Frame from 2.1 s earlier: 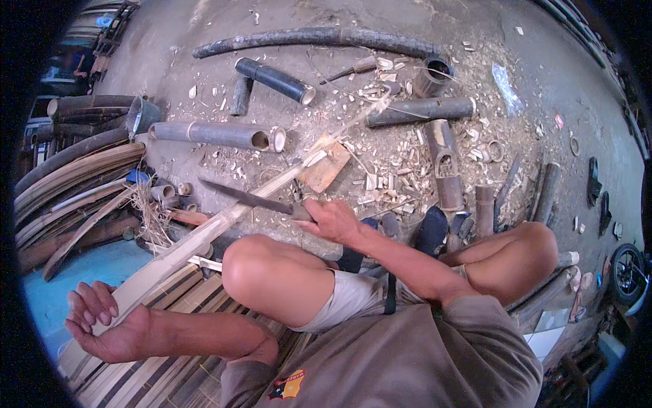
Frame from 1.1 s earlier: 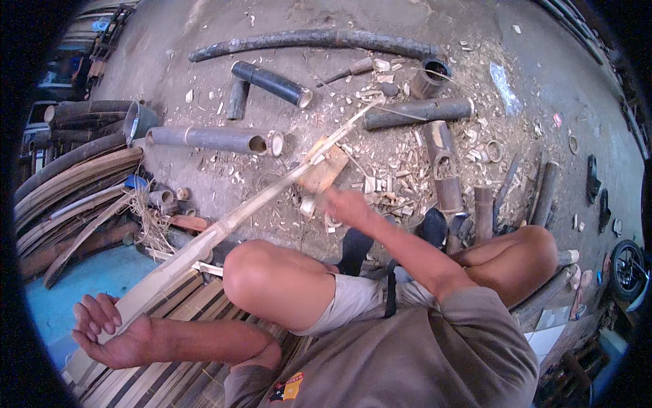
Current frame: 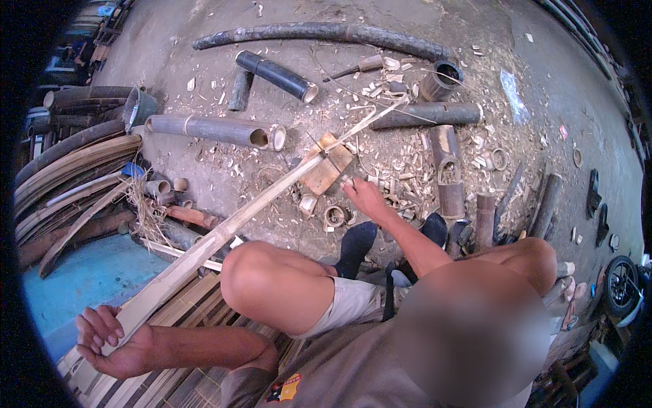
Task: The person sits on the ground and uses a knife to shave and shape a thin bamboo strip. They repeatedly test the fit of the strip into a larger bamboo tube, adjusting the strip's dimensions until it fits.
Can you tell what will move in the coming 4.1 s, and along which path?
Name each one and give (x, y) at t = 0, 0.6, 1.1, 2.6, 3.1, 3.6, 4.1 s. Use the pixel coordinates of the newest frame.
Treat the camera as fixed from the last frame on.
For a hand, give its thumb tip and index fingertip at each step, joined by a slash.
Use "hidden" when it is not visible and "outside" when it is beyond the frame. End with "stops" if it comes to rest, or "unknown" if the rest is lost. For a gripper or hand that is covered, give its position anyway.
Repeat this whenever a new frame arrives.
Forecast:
long knife with wooden handle: (330, 159) (293, 152) (332, 157) (308, 172) (337, 156) (345, 101) (332, 146)
thin bamboo strip: (217, 237) (223, 236) (209, 231) (188, 233) (220, 213) (323, 174) (127, 165)
left hand: (79, 342)/(99, 347) (85, 344)/(104, 351) (73, 318)/(85, 311) (104, 289)/(133, 259) (129, 266)/(143, 253) (284, 208)/(262, 199) (146, 166)/(158, 161)
right hand: (342, 185)/(354, 185) (322, 179)/(333, 172) (343, 184)/(355, 184) (324, 201)/(335, 193) (346, 186)/(353, 193) (341, 155)/(344, 163) (327, 154)/(333, 143)

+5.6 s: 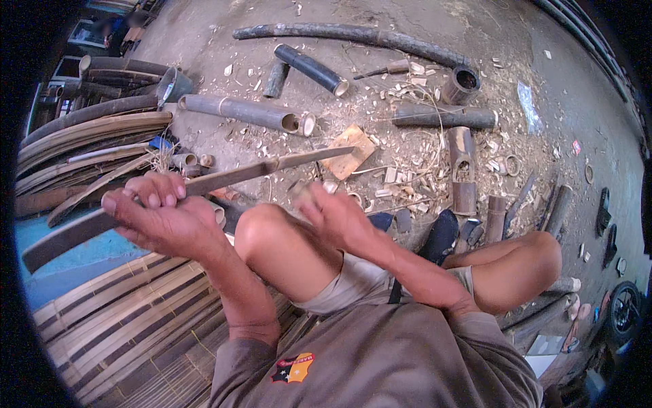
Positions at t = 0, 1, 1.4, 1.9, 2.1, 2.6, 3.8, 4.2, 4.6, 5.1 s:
long knife with wooden handle: (280, 175) (297, 166) (369, 164) (270, 163) (274, 161) (293, 174) (288, 206) (297, 175) (246, 194) (293, 165)
thin bamboo strip: (199, 186) (209, 180) (196, 179) (199, 192) (202, 196) (205, 195) (214, 242) (208, 236) (207, 216) (204, 204)
left hand: (101, 203)/(139, 206) (101, 193)/(132, 201) (94, 194)/(122, 190) (106, 196)/(148, 208) (109, 200)/(151, 213) (109, 204)/(151, 219) (146, 259)/(177, 252) (137, 250)/(159, 230) (123, 231)/(135, 203) (119, 222)/(130, 193)
right hand: (299, 207)/(315, 201) (333, 193)/(343, 188) (371, 182)/(379, 183) (299, 212)/(314, 199) (301, 215)/(317, 202) (315, 207)/(329, 197) (302, 237)/(315, 221) (314, 206)/(327, 199) (300, 209)/(315, 198) (306, 206)/(321, 196)

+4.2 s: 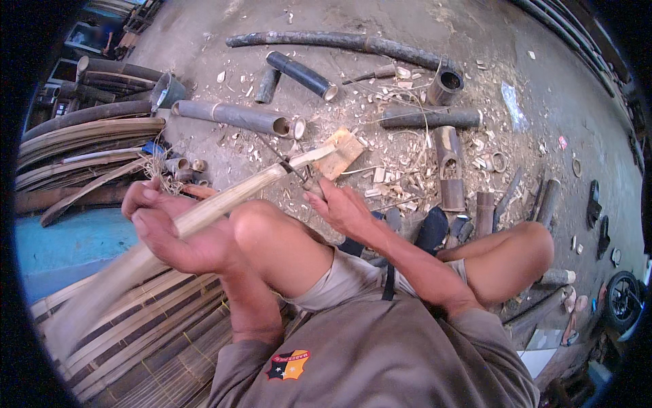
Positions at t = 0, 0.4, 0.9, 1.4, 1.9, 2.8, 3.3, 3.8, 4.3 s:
long knife with wooden handle: (288, 168) (239, 188) (284, 159) (229, 195) (305, 157) (250, 183) (321, 153) (325, 153) (318, 156)
thin bamboo strip: (204, 212) (203, 197) (201, 187) (205, 187) (212, 176) (223, 178) (228, 175) (231, 175) (209, 158)
left hand: (134, 223)/(157, 207) (122, 209)/(135, 183) (118, 200)/(130, 174) (117, 197)/(126, 174) (117, 188)/(129, 168) (115, 207)/(129, 186) (115, 207)/(124, 183) (110, 209)/(120, 183) (104, 163)/(127, 171)
right hand: (305, 198)/(317, 192) (292, 202)/(306, 191) (298, 198)/(312, 188) (296, 198)/(310, 190) (314, 179)/(326, 176) (304, 194)/(314, 190) (321, 184)/(329, 183) (327, 171)/(337, 176) (325, 157)/(334, 140)

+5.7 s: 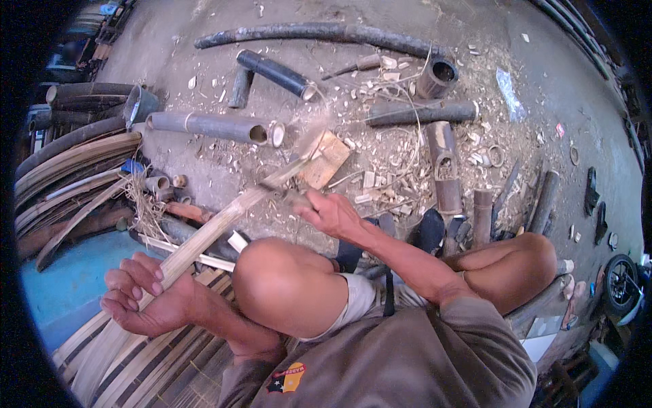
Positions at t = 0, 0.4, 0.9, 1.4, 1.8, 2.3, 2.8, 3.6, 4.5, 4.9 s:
long knife with wooden handle: (273, 190) (315, 149) (289, 175) (311, 167) (299, 158) (260, 163) (266, 187) (245, 168) (281, 174) (293, 175)
thin bamboo strip: (211, 231) (209, 213) (219, 209) (223, 207) (214, 208) (218, 209) (215, 207) (189, 197) (186, 208) (189, 202)
left hand: (101, 299)/(131, 302) (89, 280)/(121, 286) (89, 286)/(125, 295) (93, 288)/(126, 298) (89, 277)/(119, 287) (92, 286)/(121, 289) (89, 279)/(120, 285) (105, 210)/(149, 211) (114, 217)/(145, 227) (120, 208)/(145, 224)
right hand: (309, 199)/(321, 193) (327, 178)/(339, 180) (315, 190)/(323, 183) (320, 190)/(327, 185) (315, 171)/(325, 164) (319, 177)/(324, 174) (317, 188)/(323, 180) (285, 208)/(304, 198) (305, 199)/(321, 192) (321, 189)/(334, 186)

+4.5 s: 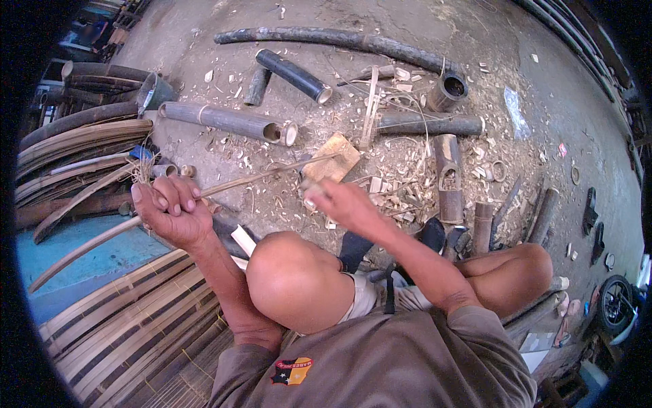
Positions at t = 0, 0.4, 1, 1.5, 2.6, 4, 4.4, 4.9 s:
long knife with wooden handle: (290, 173) (302, 175) (346, 160) (271, 180) (263, 171) (340, 172) (335, 162) (335, 162)
thin bamboo strip: (202, 194) (203, 189) (189, 179) (207, 180) (212, 183) (200, 193) (199, 186) (199, 184)
left hand: (130, 194)/(159, 208) (136, 187)/(159, 205) (115, 186)/(144, 182) (137, 170)/(171, 191) (142, 172)/(170, 194) (131, 189)/(152, 207) (131, 179)/(145, 190) (134, 183)/(147, 191)
right hand: (313, 198)/(328, 194) (327, 190)/(340, 190) (356, 182)/(368, 188) (296, 203)/(311, 196) (296, 214)/(314, 208) (350, 188)/(362, 191) (338, 177)/(350, 179) (339, 183)/(351, 183)

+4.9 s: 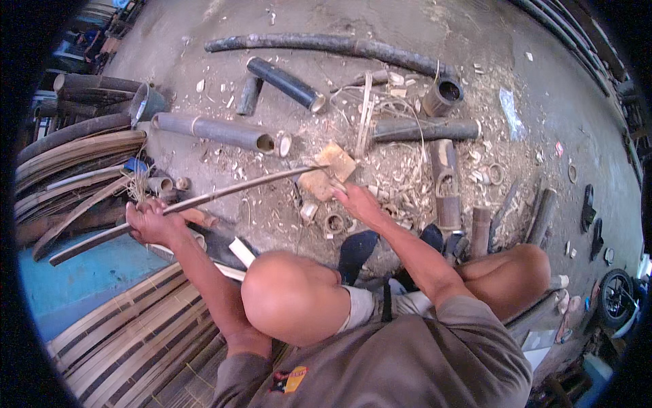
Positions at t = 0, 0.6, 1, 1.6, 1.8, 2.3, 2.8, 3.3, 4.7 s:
long knife with wooden handle: (326, 175) (350, 163) (359, 193) (359, 193) (359, 193) (359, 193) (359, 193) (359, 193) (379, 179)
thin bamboo strip: (194, 202) (230, 204) (214, 181) (262, 93) (255, 108) (270, 189) (233, 180) stops
wide split bamboo slat: (229, 272) (229, 272) (229, 272) (229, 272) (229, 272) (229, 272) (229, 272) (189, 281) (200, 315)
left hand: (128, 207)/(141, 214) (208, 212)/(221, 209) (219, 204)/(230, 198) (211, 125)/(232, 128) (191, 154)/(215, 147) (231, 221)/(249, 206) (222, 211)/(215, 221) (240, 263)/(234, 268) (170, 253)/(174, 245)
right hand: (332, 195)/(344, 194) (355, 194)/(367, 169) (353, 224)/(353, 214) (431, 205)/(448, 183) (432, 236)/(452, 208) (353, 291)/(350, 276) (368, 272)/(364, 258) (341, 277)/(338, 259) (380, 214)/(390, 208)

